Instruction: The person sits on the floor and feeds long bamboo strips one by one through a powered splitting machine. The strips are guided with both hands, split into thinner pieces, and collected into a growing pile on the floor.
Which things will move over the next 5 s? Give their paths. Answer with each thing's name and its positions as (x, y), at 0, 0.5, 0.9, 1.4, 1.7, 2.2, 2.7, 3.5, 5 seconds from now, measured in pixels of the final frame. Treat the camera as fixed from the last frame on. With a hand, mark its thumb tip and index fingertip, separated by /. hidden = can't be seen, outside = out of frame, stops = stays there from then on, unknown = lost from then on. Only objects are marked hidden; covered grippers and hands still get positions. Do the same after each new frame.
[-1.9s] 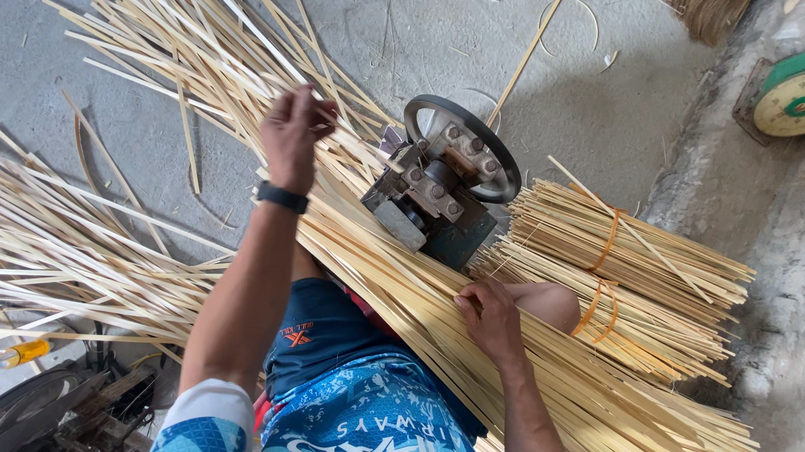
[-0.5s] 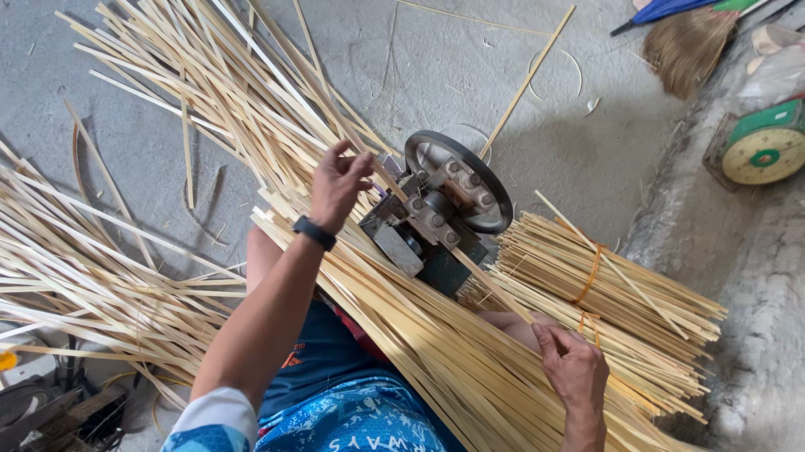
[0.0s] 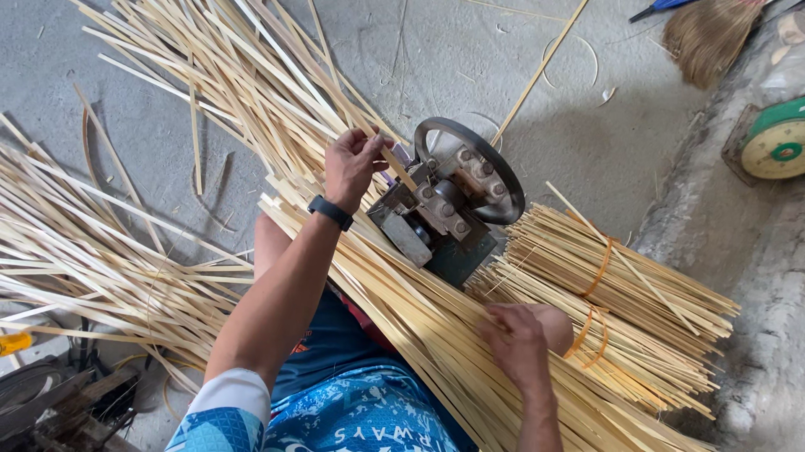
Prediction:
bunch of split bamboo strips: (348, 116) (277, 96) (284, 91) (319, 103) (338, 105) (351, 104) (353, 109) (318, 104) (324, 98)
long bamboo strip: hidden hidden hidden (572, 355) (556, 335) (502, 278) (366, 133) hidden hidden
long bamboo strip: hidden hidden hidden hidden hidden hidden hidden (567, 345) (356, 137)
left hand: (377, 134)/(380, 129) (309, 114)/(312, 104) (314, 127)/(319, 118) (346, 131)/(350, 133) (371, 136)/(368, 146) (377, 132)/(384, 143) (378, 129)/(384, 138) (340, 115)/(346, 127) (343, 113)/(350, 121)
right hand: (486, 321)/(489, 310) (481, 314)/(487, 308) (486, 337)/(494, 333) (576, 365)/(585, 365) (541, 327)/(547, 323) (539, 316)/(542, 313) (480, 322)/(484, 316) (579, 363)/(590, 365) (518, 339)/(519, 332)

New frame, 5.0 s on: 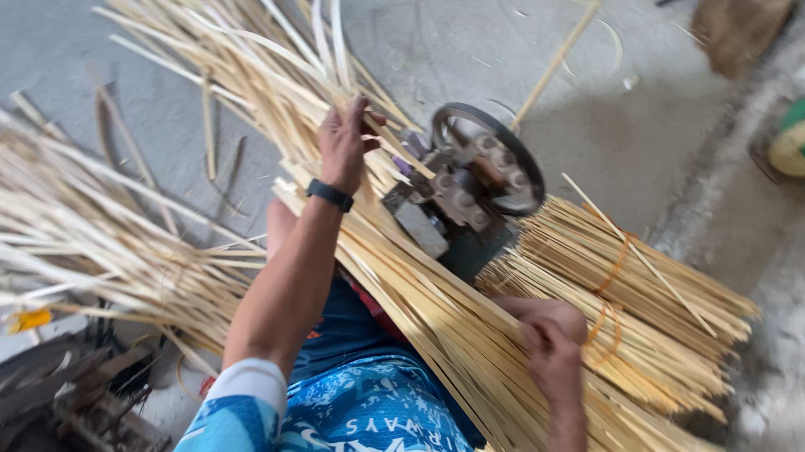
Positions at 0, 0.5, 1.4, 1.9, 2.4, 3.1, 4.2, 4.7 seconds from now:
bunch of split bamboo strips: (340, 82) (327, 98) (367, 91) (361, 94) (320, 78) (340, 88) (362, 94) (327, 78)
long bamboo strip: hidden hidden (485, 237) (380, 125) hidden hidden hidden hidden
long bamboo strip: hidden hidden hidden hidden (598, 333) (547, 304) (379, 117) hidden
left hand: (358, 97)/(366, 106) (356, 109)/(366, 130) (394, 118)/(399, 116) (380, 108)/(387, 109) (339, 87)/(347, 100) (380, 115)/(368, 108) (384, 113)/(389, 112) (348, 87)/(354, 96)

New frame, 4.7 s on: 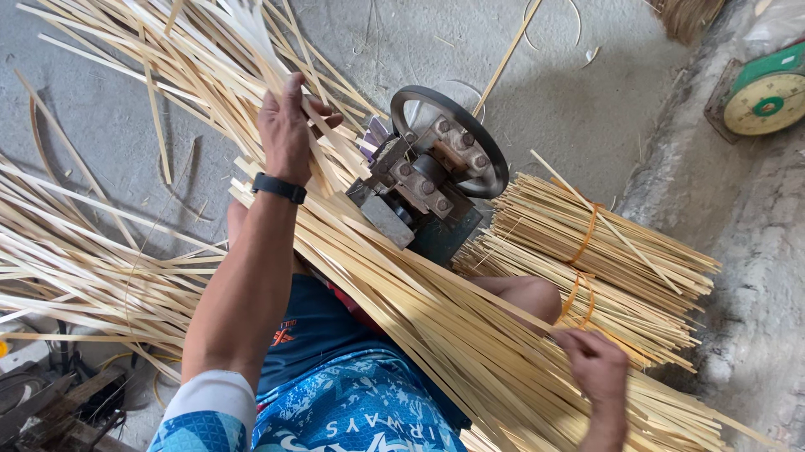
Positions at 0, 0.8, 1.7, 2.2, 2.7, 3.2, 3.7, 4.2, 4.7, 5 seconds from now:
bunch of split bamboo strips: (270, 69) (267, 82) outside (78, 292) (57, 248) hidden hidden hidden hidden hidden
long bamboo strip: hidden hidden hidden hidden hidden (402, 249) (87, 255) hidden hidden hidden
long bamboo strip: hidden hidden hidden hidden hidden hidden hidden (480, 303) (475, 324) (454, 313)
left hand: (295, 77)/(304, 87) (293, 92)/(298, 98) outside (135, 319)/(148, 324) (161, 248)/(99, 253) (327, 282)/(336, 258) (76, 252)/(69, 262) (262, 232)/(234, 207) (339, 255)/(345, 232) (161, 202)/(166, 206)
right hand: (558, 342)/(561, 337) (574, 333)/(579, 333) (474, 306)/(482, 291) (488, 309)/(490, 304) (516, 310)/(516, 305) (524, 324)/(540, 311) (466, 297)/(470, 289) (486, 314)/(488, 305) (478, 321)/(483, 317) (479, 318)/(499, 297)

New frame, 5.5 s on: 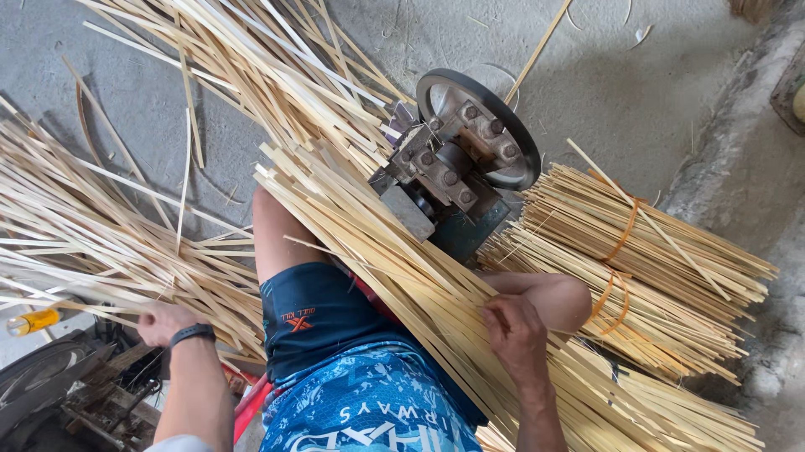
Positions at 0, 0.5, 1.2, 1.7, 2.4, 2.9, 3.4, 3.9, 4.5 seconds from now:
long bamboo strip: hidden (593, 343) (569, 308) (511, 253) (315, 83) hidden hidden hidden hidden
long bamboo strip: hidden hidden hidden hidden hidden (575, 333) (525, 318) (490, 160) hidden
left hand: (143, 290)/(136, 307) (203, 216)/(154, 211) (348, 138)/(335, 125) (377, 111)/(385, 113) (322, 84)/(331, 75) (279, 80)/(294, 74) (448, 320)/(456, 284) (69, 216)/(103, 202) (177, 291)/(149, 329)
right hand: (480, 313)/(488, 307) (604, 353)/(611, 353) (556, 307)/(564, 305) (557, 303)/(562, 306) (501, 304)/(502, 299) (607, 348)/(612, 353) (580, 323)/(583, 323) (468, 257)/(468, 254) (483, 268)/(481, 262)

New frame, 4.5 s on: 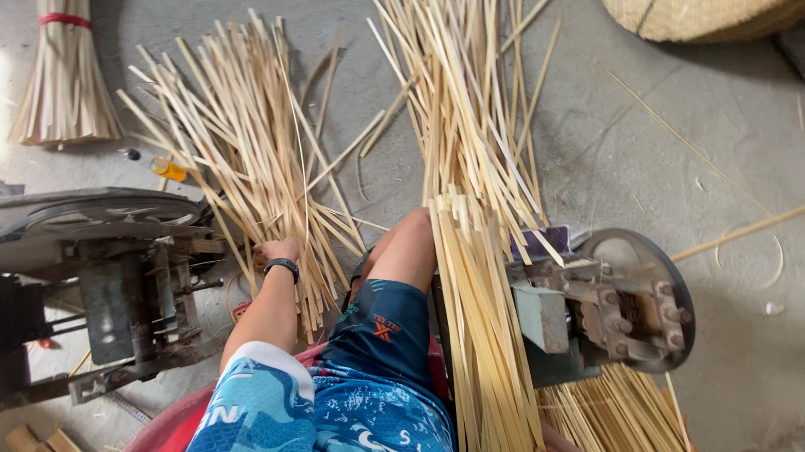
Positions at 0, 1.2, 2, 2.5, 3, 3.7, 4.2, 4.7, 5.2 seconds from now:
long bamboo strip: hidden outside (572, 294) (550, 188) (528, 143) (511, 165) (515, 179) stops
left hand: (293, 231)/(251, 242) (525, 226)/(525, 216) (581, 219)/(583, 219) (565, 197)/(570, 198) (540, 174)/(547, 176) (517, 192)/(521, 196) (520, 205)/(523, 207) (521, 207)/(522, 211) (515, 204)/(517, 208)
right hand: (539, 408)/(540, 401) outside outside (533, 444)/(539, 441) outside outside (543, 443)/(550, 436) outside outside

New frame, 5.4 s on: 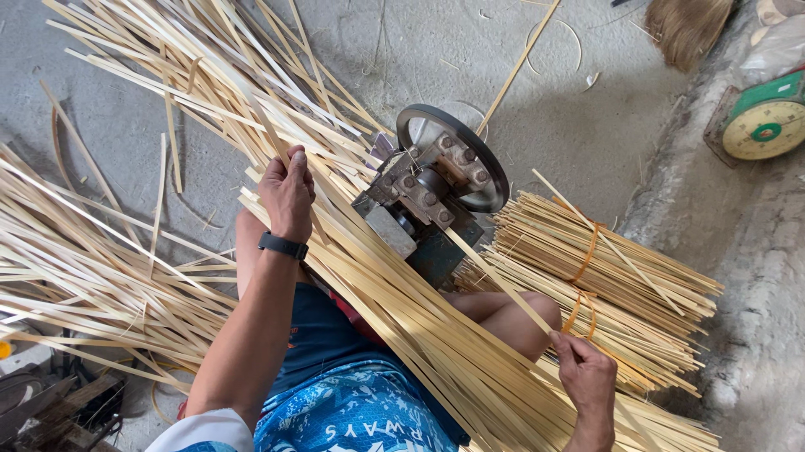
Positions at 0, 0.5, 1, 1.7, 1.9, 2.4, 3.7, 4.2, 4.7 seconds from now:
long bamboo strip: (270, 129) (253, 141) (265, 145) (285, 137) (304, 127) (322, 104) (26, 273) (109, 310) hidden
long bamboo strip: (543, 326) (497, 280) hidden hidden hidden hidden hidden hidden hidden
long bamboo strip: hidden hidden hidden (568, 343) (549, 323) (461, 242) (69, 161) hidden hidden
long bamboo strip: hidden hidden hidden hidden hidden hidden (519, 340) (576, 345) (495, 276)
left hand: (297, 153)/(304, 152) (281, 160)/(288, 157) (292, 165)/(299, 163) (320, 146)/(326, 149) (341, 136)/(344, 139) (359, 124)/(370, 136) (8, 264)/(30, 256) (175, 374)/(156, 386) (224, 205)/(194, 185)
right hand: (556, 340)/(561, 342) (540, 329)/(546, 334) (467, 323)/(470, 319) (584, 361)/(593, 363) (553, 337)/(562, 334) (542, 317)/(551, 317) (518, 343)/(522, 341) (603, 370)/(612, 382) (541, 317)/(547, 315)

